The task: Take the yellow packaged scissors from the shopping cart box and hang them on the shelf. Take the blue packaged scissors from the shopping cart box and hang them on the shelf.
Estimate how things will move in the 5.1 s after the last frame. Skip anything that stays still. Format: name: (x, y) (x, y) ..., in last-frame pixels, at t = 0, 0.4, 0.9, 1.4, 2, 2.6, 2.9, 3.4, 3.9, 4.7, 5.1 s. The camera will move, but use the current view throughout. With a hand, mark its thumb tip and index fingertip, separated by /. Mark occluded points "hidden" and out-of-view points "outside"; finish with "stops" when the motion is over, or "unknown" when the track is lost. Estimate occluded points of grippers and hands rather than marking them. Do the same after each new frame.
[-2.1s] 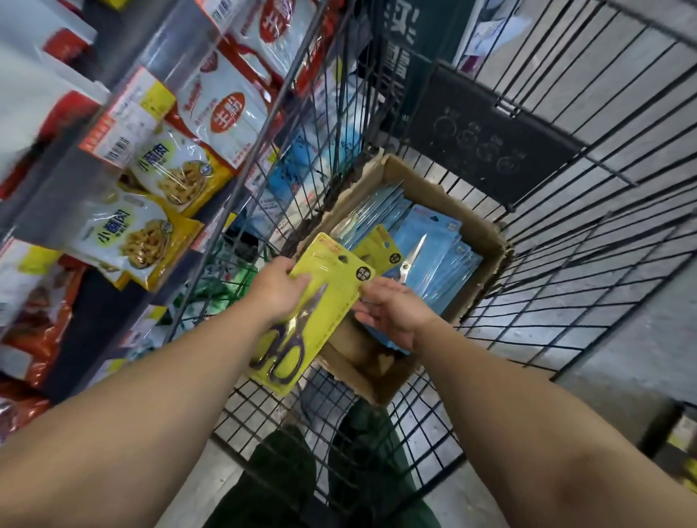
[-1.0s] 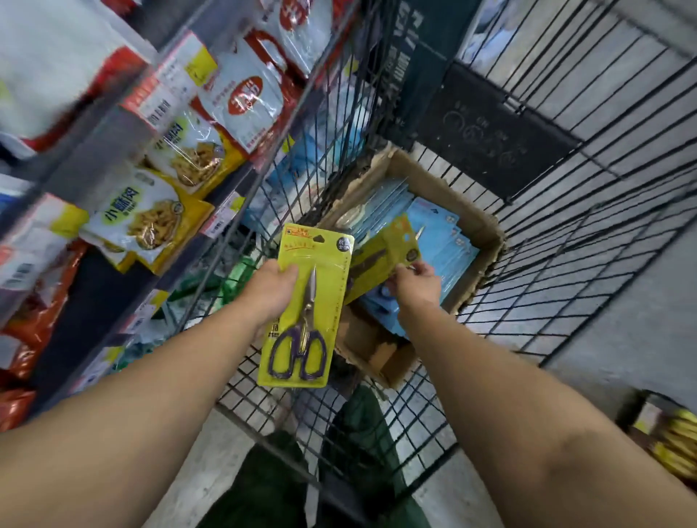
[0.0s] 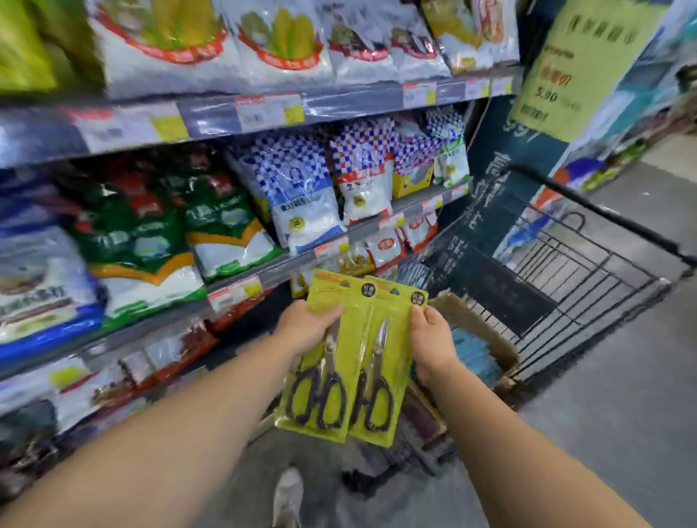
yellow packaged scissors: (326, 357) outside hidden hidden hidden hidden hidden hidden hidden hidden hidden
yellow packaged scissors: (380, 363) (176, 451) hidden hidden hidden outside outside hidden hidden hidden hidden
left hand: (350, 295)/(317, 304) (37, 410)/(1, 419) unknown
right hand: (412, 305)/(401, 318) (182, 363)/(199, 358) unknown

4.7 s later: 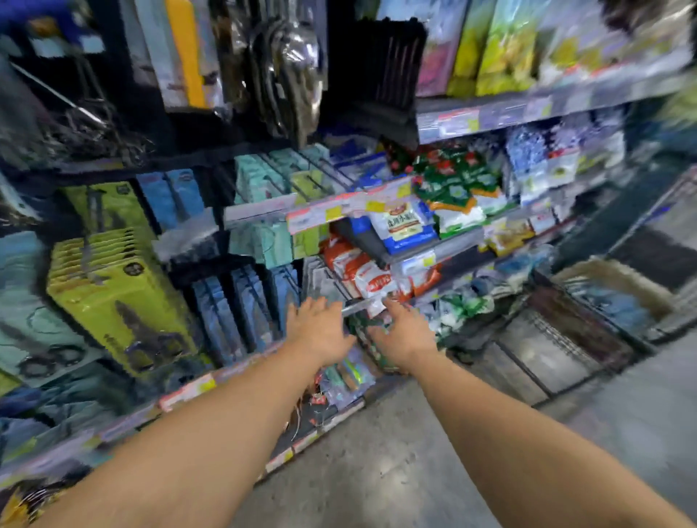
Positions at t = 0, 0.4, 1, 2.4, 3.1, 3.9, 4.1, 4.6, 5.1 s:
blue packaged scissors: hidden hidden (672, 265) (611, 295) (613, 274) (594, 281) (597, 282) (612, 256) (582, 255)
blue packaged scissors: hidden hidden hidden hidden (636, 275) (607, 292) (616, 300) (648, 268) (630, 256)
left hand: (355, 333)/(336, 300) (576, 319)/(551, 283) (624, 271)/(604, 248) (605, 285)/(579, 278) (609, 259)/(596, 264) (583, 266)/(580, 272) (587, 267)/(584, 273) (614, 229)/(610, 235) (585, 215)/(581, 220)
right hand: (368, 324)/(384, 296) (587, 323)/(603, 298) (657, 285)/(676, 281) (624, 295)/(627, 305) (618, 281)/(622, 277) (616, 295)/(619, 295) (630, 296)/(632, 303) (668, 254)/(660, 261) (643, 231)/(632, 243)

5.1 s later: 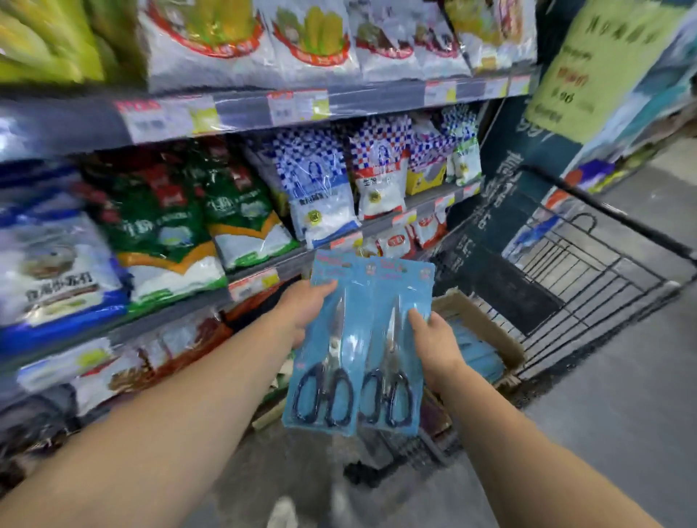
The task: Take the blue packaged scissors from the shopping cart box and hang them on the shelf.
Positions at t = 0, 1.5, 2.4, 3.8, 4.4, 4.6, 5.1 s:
blue packaged scissors: (332, 343) hidden outside outside outside stops
blue packaged scissors: (393, 346) outside outside hidden hidden hidden hidden
right hand: (410, 310)/(401, 325) outside outside outside outside outside (108, 506)/(160, 425)

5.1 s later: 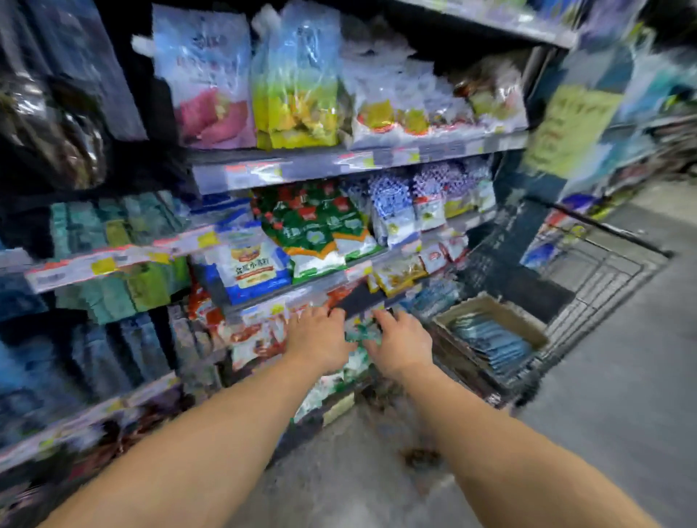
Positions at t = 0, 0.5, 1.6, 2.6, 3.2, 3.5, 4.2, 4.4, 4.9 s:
blue packaged scissors: (488, 340) (488, 340) (488, 340) (496, 333) (465, 336) (469, 335) (458, 295) (453, 281) (431, 274)
blue packaged scissors: hidden hidden hidden hidden (500, 346) (504, 346) (496, 293) (490, 284) (474, 270)
left hand: (358, 339)/(340, 313) (482, 333)/(464, 311) (492, 297)/(476, 292) (495, 311)/(480, 310) (475, 319)/(471, 324) (481, 316)/(476, 322) (475, 262)/(453, 279) (467, 253)/(459, 262) (439, 242)/(430, 250)
right hand: (364, 335)/(374, 305) (489, 335)/(498, 315) (511, 318)/(518, 322) (509, 330)/(508, 333) (510, 340)/(524, 351) (515, 346)/(527, 350) (506, 281)/(501, 284) (494, 262)/(492, 273) (469, 247)/(471, 251)

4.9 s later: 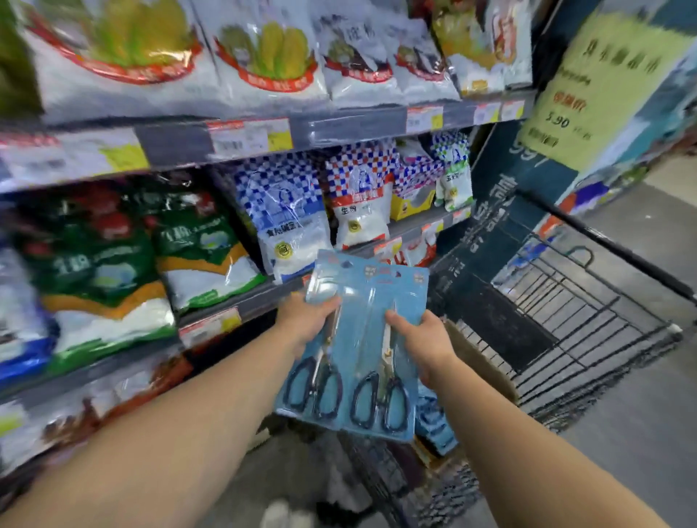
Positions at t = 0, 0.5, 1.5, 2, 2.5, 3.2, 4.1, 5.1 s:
blue packaged scissors: (328, 339) outside hidden hidden hidden hidden outside outside
blue packaged scissors: (388, 352) (176, 485) hidden hidden outside outside hidden hidden
left hand: (339, 293)/(327, 300) (31, 467)/(19, 471) unknown
right hand: (385, 310)/(393, 312) (138, 431)/(162, 412) unknown

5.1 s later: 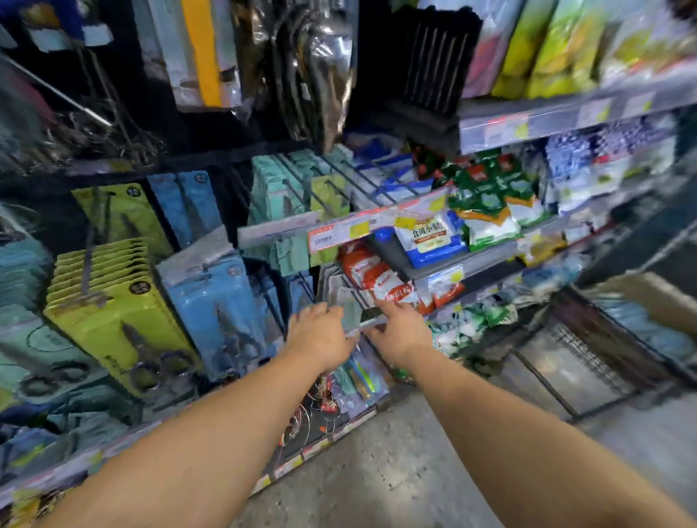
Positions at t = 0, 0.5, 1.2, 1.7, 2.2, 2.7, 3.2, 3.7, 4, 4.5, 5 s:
blue packaged scissors: hidden (651, 339) (651, 339) (651, 339) (651, 339) (651, 339) (647, 335) (656, 334) (640, 307) (620, 302) (639, 293)
blue packaged scissors: hidden hidden hidden hidden hidden hidden hidden hidden (675, 318) (652, 337) (670, 318)
left hand: (360, 335)/(340, 313) (591, 301)/(565, 274) (678, 262)/(662, 245) (677, 273)/(660, 259) (666, 295)/(641, 285) (643, 315)/(621, 308) (633, 314)/(615, 310) (640, 312)/(622, 309) (648, 305)/(634, 305) (624, 299)/(616, 298) (645, 289)/(635, 290)
right hand: (366, 326)/(376, 298) (600, 302)/(610, 283) outside outside (690, 319)/(696, 326) (659, 338)/(669, 347) (648, 337)/(664, 352) (665, 340)/(672, 347) (647, 318)/(655, 316) (642, 336)/(672, 353) (671, 326)/(679, 329)

